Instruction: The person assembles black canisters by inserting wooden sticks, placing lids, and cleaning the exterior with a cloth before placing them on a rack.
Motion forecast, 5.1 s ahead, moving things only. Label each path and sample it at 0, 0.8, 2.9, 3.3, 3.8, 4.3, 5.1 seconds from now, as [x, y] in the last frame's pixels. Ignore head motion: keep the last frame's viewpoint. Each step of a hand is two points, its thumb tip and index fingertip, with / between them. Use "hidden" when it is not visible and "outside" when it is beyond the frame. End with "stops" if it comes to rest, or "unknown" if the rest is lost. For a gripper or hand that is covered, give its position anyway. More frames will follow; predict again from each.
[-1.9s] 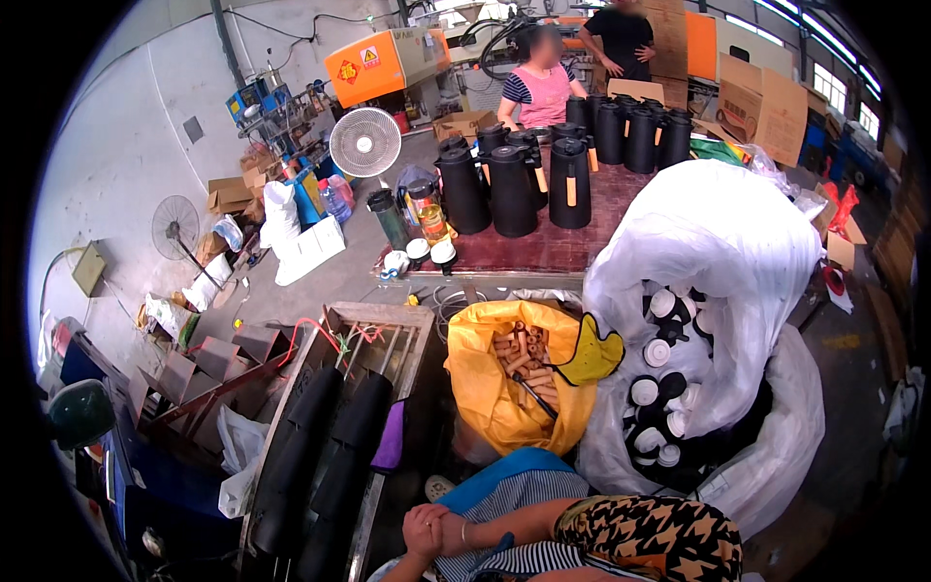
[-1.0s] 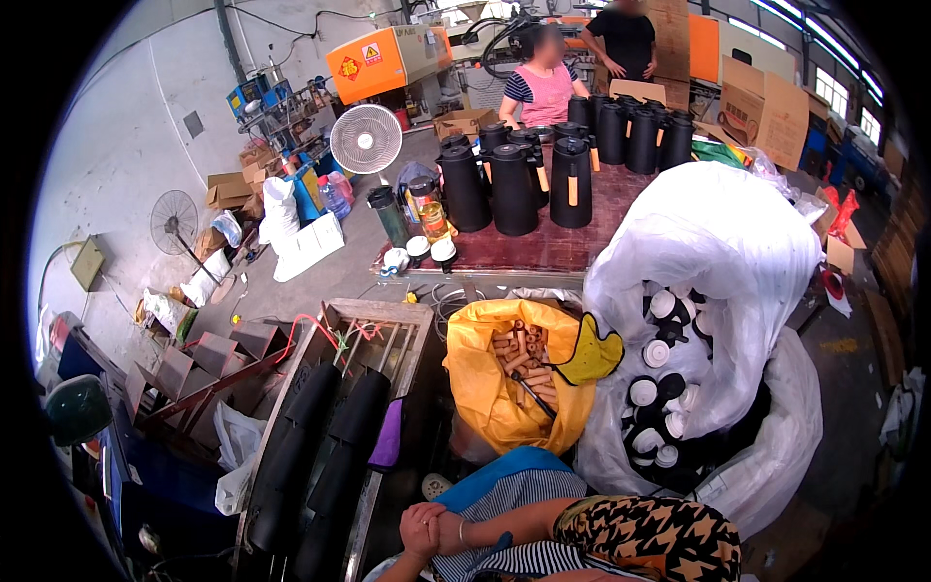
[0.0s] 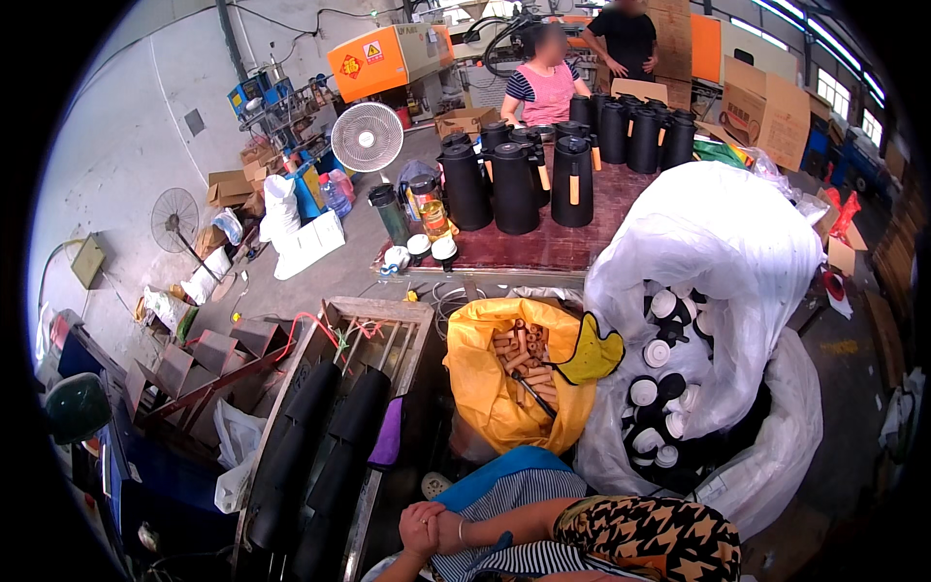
black canister body: [361, 406] [361, 406] [361, 406] [361, 406] [359, 409] [357, 400] [340, 405]
left hand: [436, 515]/[442, 510] [436, 515]/[442, 510] [466, 500]/[461, 499] [405, 412]/[400, 400] [393, 388]/[390, 388] [349, 375]/[345, 367] [373, 401]/[372, 397]
right hand: [428, 541]/[418, 536] [429, 540]/[421, 536] [761, 414]/[770, 384] [494, 454]/[488, 448] [494, 463]/[487, 459] [487, 464]/[481, 459] [487, 466]/[481, 461]

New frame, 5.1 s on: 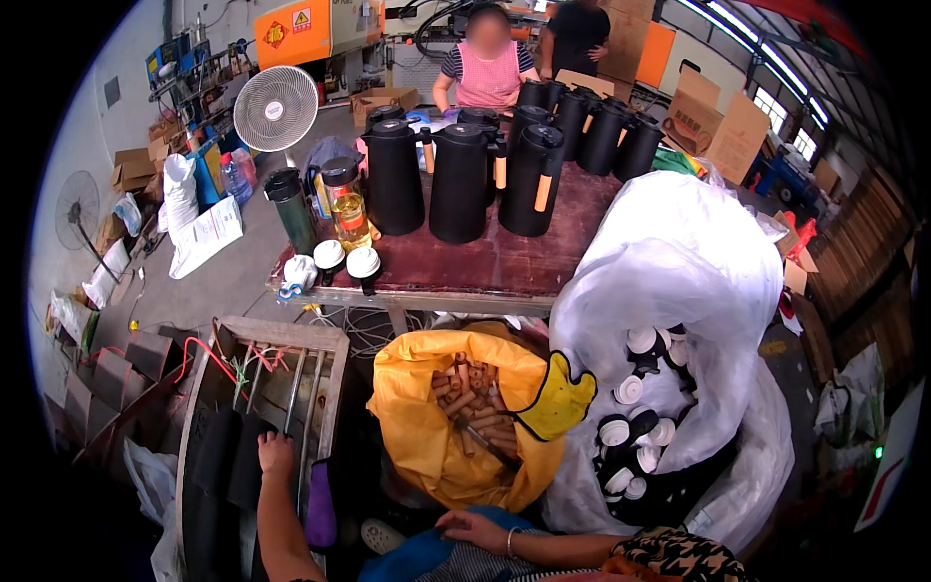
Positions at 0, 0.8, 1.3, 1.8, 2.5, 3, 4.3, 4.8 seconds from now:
black canister body: [252, 460] [246, 468] [247, 465] [221, 521] [277, 571] stops
left hand: [288, 450]/[285, 444] [270, 430]/[268, 423] [256, 438]/[241, 413] [209, 526]/[177, 513] outside outside outside outside
right hand: [446, 531]/[436, 524] [447, 532]/[439, 526] [445, 530]/[436, 523] [439, 536]/[429, 527] [445, 531]/[435, 523] [788, 497]/[807, 469] unknown

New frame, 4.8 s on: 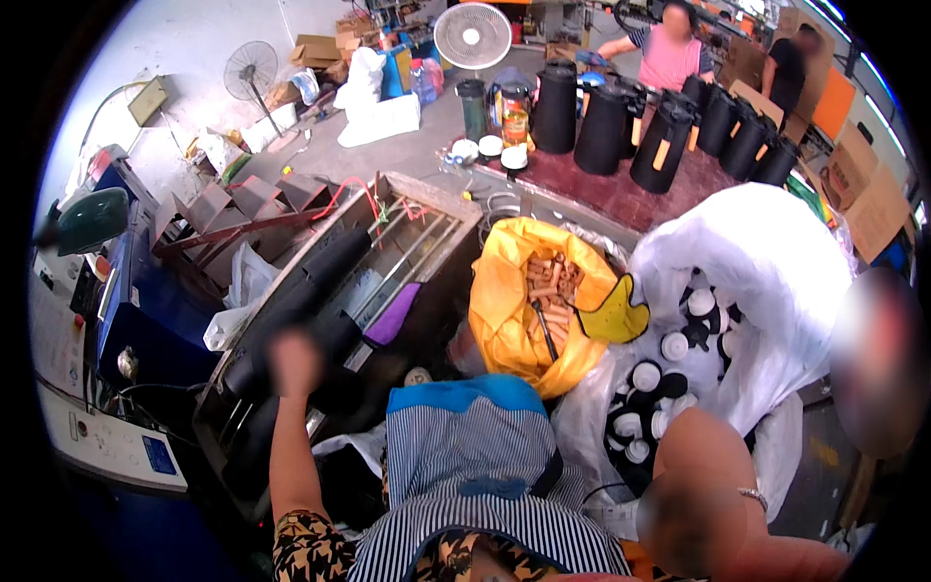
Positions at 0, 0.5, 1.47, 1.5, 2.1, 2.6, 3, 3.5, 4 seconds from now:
black canister body: [329, 340] [324, 384] [433, 279] [442, 284] [469, 347] [458, 345] [435, 406] [448, 413] [455, 419]
yellow and grey cloth: [612, 313] [612, 313] [542, 304] [512, 312] [447, 345] [531, 348] [621, 312] [635, 331] [635, 331]
left hand: [308, 344]/[306, 344] [312, 350]/[306, 333] [402, 336]/[384, 316] [415, 343]/[397, 323] [459, 401]/[463, 387] [394, 365]/[383, 350] [371, 399]/[363, 384] [395, 419]/[386, 399] [413, 423]/[404, 411]

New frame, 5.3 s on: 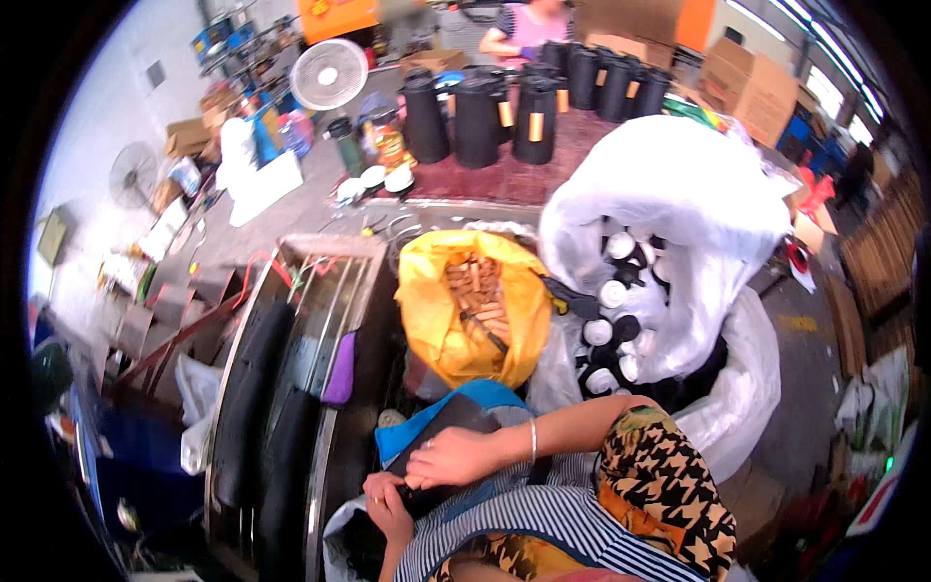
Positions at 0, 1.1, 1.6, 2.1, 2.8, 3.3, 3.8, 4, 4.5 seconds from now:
black canister body: [444, 441] [439, 452] [302, 437] [326, 438] [326, 447] [337, 449] [383, 427] [401, 440] [412, 450]
wooden handle stick: [415, 480] [415, 447] [300, 397] [315, 400] [319, 403] [326, 405] [322, 404] [344, 449] [366, 462]
small hammer: [489, 333] [489, 333] [490, 329] [483, 316] [287, 352] [333, 364] [473, 320] stops
left hand: [391, 484]/[399, 484] [416, 485]/[375, 467] [322, 444]/[335, 433] [336, 435]/[348, 424] [332, 434]/[342, 421] [332, 432]/[340, 418] [314, 458]/[309, 446] [359, 499]/[324, 484] [360, 480]/[353, 469]
right hand: [427, 487]/[423, 471] [419, 453]/[427, 436] [499, 349]/[506, 332] [488, 346]/[493, 341] [331, 364]/[322, 347] [371, 373]/[363, 358] [456, 343]/[456, 332] [430, 405]/[426, 389] [581, 367]/[584, 362]

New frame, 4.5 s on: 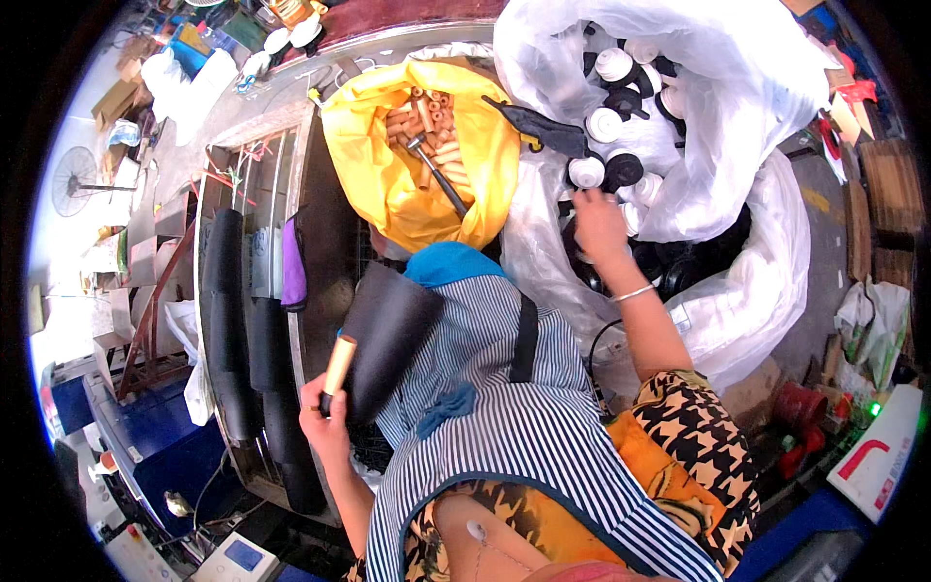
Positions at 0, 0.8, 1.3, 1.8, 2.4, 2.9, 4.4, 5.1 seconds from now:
black canister body: [384, 338] [365, 234] [371, 240] [358, 249] [306, 188] [424, 309] [386, 332] [379, 348]
wooden handle stick: [339, 365] [355, 304] [362, 313] [361, 317] [292, 320] [385, 341] [311, 366] [297, 314]
black and white lid: hidden [445, 237] [443, 246] [428, 230] hidden hidden hidden hidden
black round base cap: hidden hidden hidden hidden hidden [594, 235] [443, 250] [449, 292]
left hand: [337, 388]/[327, 377] [370, 301]/[381, 292] [384, 306]/[397, 295] [381, 304]/[394, 289] [343, 318]/[305, 299] [368, 376]/[354, 353] [302, 408]/[284, 396] [276, 348]/[281, 342]
right hand: [573, 211]/[577, 204] [509, 206]/[492, 197] [485, 251]/[428, 236] [443, 327]/[421, 215] [463, 259]/[461, 257] [597, 247]/[599, 231] [473, 280]/[451, 235] [489, 345]/[455, 290]

